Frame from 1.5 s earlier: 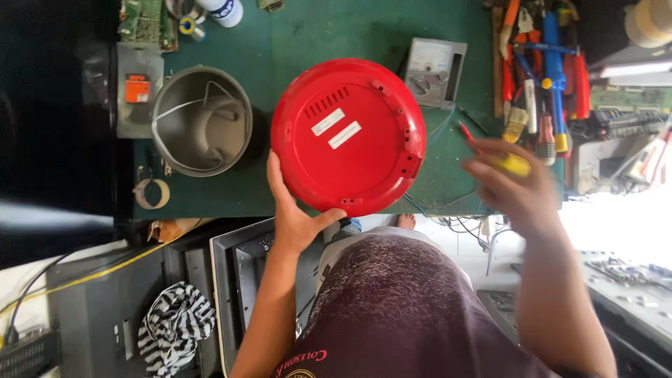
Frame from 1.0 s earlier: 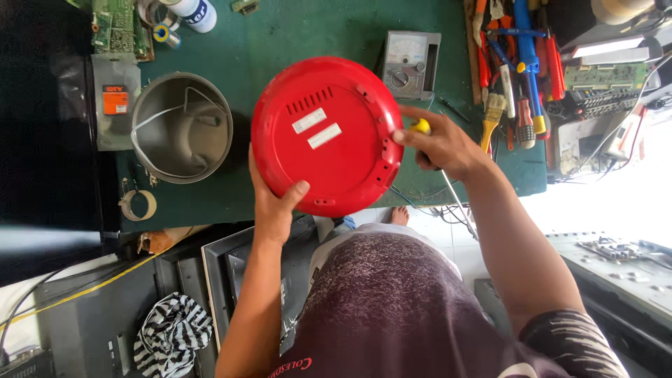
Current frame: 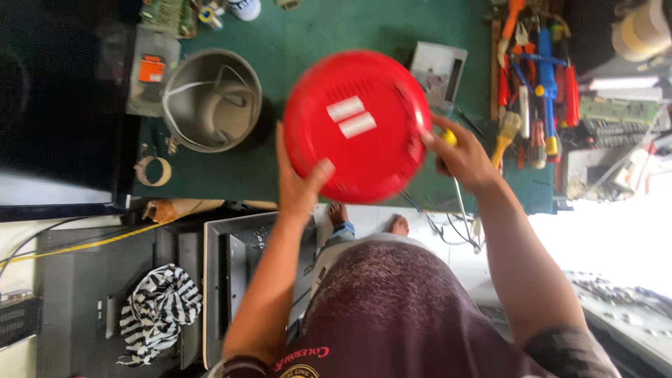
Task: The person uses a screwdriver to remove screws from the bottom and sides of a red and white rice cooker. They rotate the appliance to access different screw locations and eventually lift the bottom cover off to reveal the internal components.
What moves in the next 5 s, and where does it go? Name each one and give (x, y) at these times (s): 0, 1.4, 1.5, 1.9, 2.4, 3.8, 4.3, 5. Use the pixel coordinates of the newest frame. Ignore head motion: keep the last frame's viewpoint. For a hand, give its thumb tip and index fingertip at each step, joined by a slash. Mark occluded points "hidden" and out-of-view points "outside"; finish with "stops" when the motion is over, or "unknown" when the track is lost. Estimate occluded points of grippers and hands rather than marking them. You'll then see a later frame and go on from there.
red and white floral rice cooker: (357, 126) (319, 97) (317, 97) (328, 94) (339, 95) (344, 104) (361, 93) (352, 105)
long screwdriver with yellow and black handle: (454, 168) (416, 149) (414, 156) (412, 143) (423, 147) (438, 111) (445, 104) (446, 118)
left hand: (333, 161)/(280, 123) (248, 61)/(247, 74) (245, 60)/(245, 76) (264, 78)/(258, 66) (264, 113)/(266, 93) (252, 68)/(281, 87) (284, 93)/(283, 89) (306, 122)/(282, 112)
right hand: (424, 140)/(427, 123) (381, 127)/(381, 104) (378, 134)/(378, 109) (373, 141)/(384, 80) (391, 123)/(407, 90) (406, 28)/(413, 62) (426, 17)/(427, 56) (424, 57)/(429, 76)

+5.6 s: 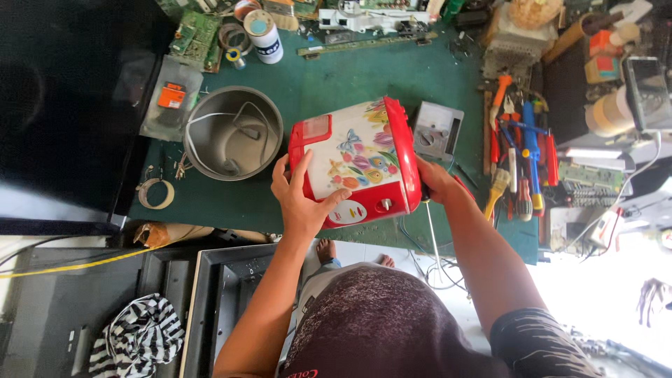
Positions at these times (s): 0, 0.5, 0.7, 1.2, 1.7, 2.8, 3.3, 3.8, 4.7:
red and white floral rice cooker: (355, 163) (374, 183) (371, 186) (354, 181) (356, 169) (353, 172) (346, 177) (348, 178) (355, 161)
long screwdriver with yellow and black handle: (428, 208) (443, 228) (437, 232) (444, 214) (449, 198) (465, 197) (463, 193) (572, 193) (480, 186)
left hand: (350, 192)/(309, 151) (366, 221)/(313, 172) (357, 236)/(308, 180) (326, 235)/(279, 189) (323, 212)/(281, 174) (309, 225)/(290, 181) (312, 233)/(293, 191) (306, 222)/(286, 183) (314, 193)/(296, 161)
right hand: (404, 149)/(408, 176) (419, 178)/(417, 197) (421, 187)/(415, 201) (432, 173)/(424, 158) (432, 166)/(430, 149) (430, 180)/(426, 150) (435, 177)/(434, 154) (611, 207)/(623, 184) (434, 202)/(457, 181)

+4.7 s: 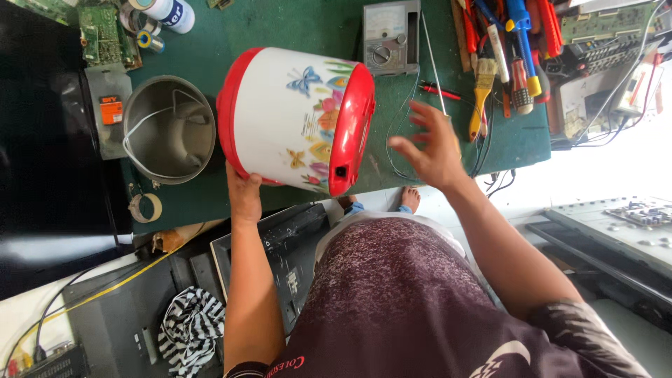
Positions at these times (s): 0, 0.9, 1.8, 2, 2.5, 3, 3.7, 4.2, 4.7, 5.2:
red and white floral rice cooker: (296, 121) (294, 99) (307, 108) (300, 110) (292, 116) (316, 130) (294, 154) (299, 154) stops
left hand: (259, 174)/(236, 143) (263, 147)/(235, 131) (291, 174)/(239, 145) (288, 173)/(227, 136) (203, 110)/(232, 107) (261, 150)/(277, 140) (306, 183)/(220, 147) (325, 189)/(225, 156) (290, 173)/(222, 143) (296, 180)/(226, 145)
right hand: (389, 141)/(413, 104) (350, 114)/(339, 28) (384, 82)/(374, 53) (377, 75)/(365, 46) (375, 89)/(367, 80) (359, 123)/(379, 75) (318, 157)/(338, 90) (332, 155)/(348, 95) stops

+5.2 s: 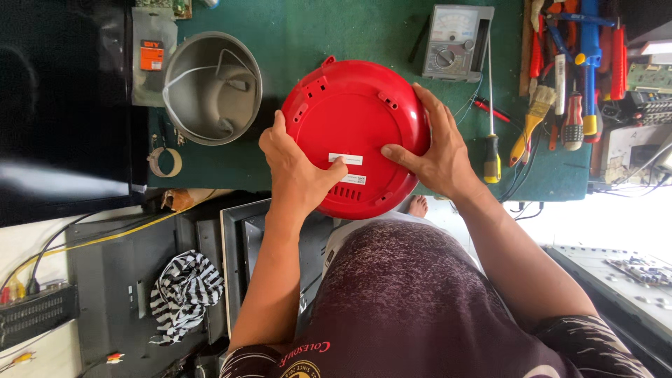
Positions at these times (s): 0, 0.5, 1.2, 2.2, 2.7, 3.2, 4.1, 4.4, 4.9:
red and white floral rice cooker: (355, 139) (352, 137) (335, 131) (342, 130) (360, 132) (347, 135) (349, 115) (346, 113) (343, 99)
short screwdriver with red handle: (573, 117) (573, 117) (573, 117) (573, 117) (585, 123) (565, 242) (464, 101) (437, 117) (449, 128)
left hand: (342, 164)/(280, 114) (322, 152)/(278, 111) (274, 112)/(258, 102) (293, 145)/(272, 133) (318, 154)/(287, 135) (289, 158)/(299, 150) (328, 163)/(267, 127) (320, 145)/(269, 116) (298, 106)/(262, 87)
right hand: (385, 149)/(418, 85) (382, 151)/(421, 86) (371, 219)/(373, 163) (492, 171)/(493, 156) (556, 141)/(583, 141) (578, 248)/(572, 232) (430, 122)/(438, 124) (413, 128)/(415, 132) (427, 141)/(433, 145)

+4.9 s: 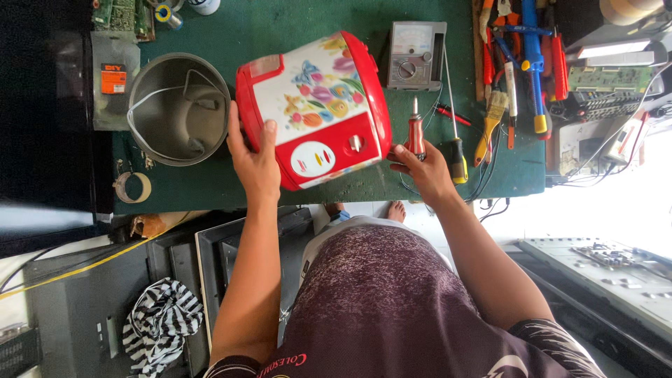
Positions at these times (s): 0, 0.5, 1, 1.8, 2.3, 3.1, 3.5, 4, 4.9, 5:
red and white floral rice cooker: (313, 111) (306, 95) (318, 114) (329, 142) (330, 149) (343, 154) (346, 157) stops
short screwdriver with red handle: (416, 133) (423, 145) (439, 168) (426, 135) (431, 164) (425, 186) (419, 208) (414, 192) (414, 179) (417, 181)
left hand: (269, 120)/(231, 103) (248, 83)/(220, 73) (277, 118)/(238, 107) (311, 182)/(253, 145) (309, 228)/(263, 197) (383, 114)/(347, 68) (393, 124)/(351, 74) (397, 130)/(354, 75) (398, 138)/(358, 79) (396, 144)/(359, 81)
right hand: (396, 146)/(402, 150) (415, 159)/(414, 156) (420, 172)/(423, 180) (374, 167)/(404, 155) (392, 186)/(414, 171) (426, 193)/(436, 170) (420, 200)/(420, 170) (429, 193)/(429, 177) (426, 185)/(433, 185) (433, 179)/(437, 183)

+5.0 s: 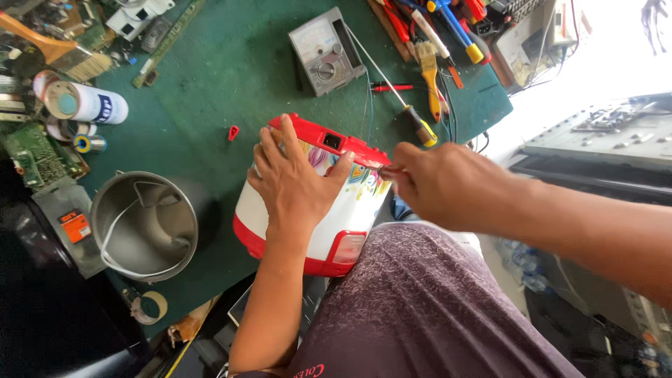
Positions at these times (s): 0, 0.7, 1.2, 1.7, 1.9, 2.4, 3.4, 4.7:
red and white floral rice cooker: (311, 196) (302, 187) (302, 186) (309, 191) (308, 189) (306, 186) (320, 196) (312, 190)
short screwdriver with red handle: (390, 171) (398, 147) (389, 182) (387, 168) (394, 143) (397, 184) (390, 189) (427, 100)
left hand: (348, 156)/(282, 118) (356, 152)/(285, 116) (347, 150)/(280, 112) (347, 159)/(283, 114) (352, 158)/(283, 114) (351, 156)/(282, 117) (350, 160)/(282, 120) (291, 140)/(244, 116)
right hand: (398, 175)/(404, 175) (393, 163)/(400, 157) (408, 211)/(392, 178) (391, 175)/(407, 174) (395, 152)/(394, 151) (411, 208)/(394, 180) (395, 209)/(387, 186) (425, 123)/(429, 101)

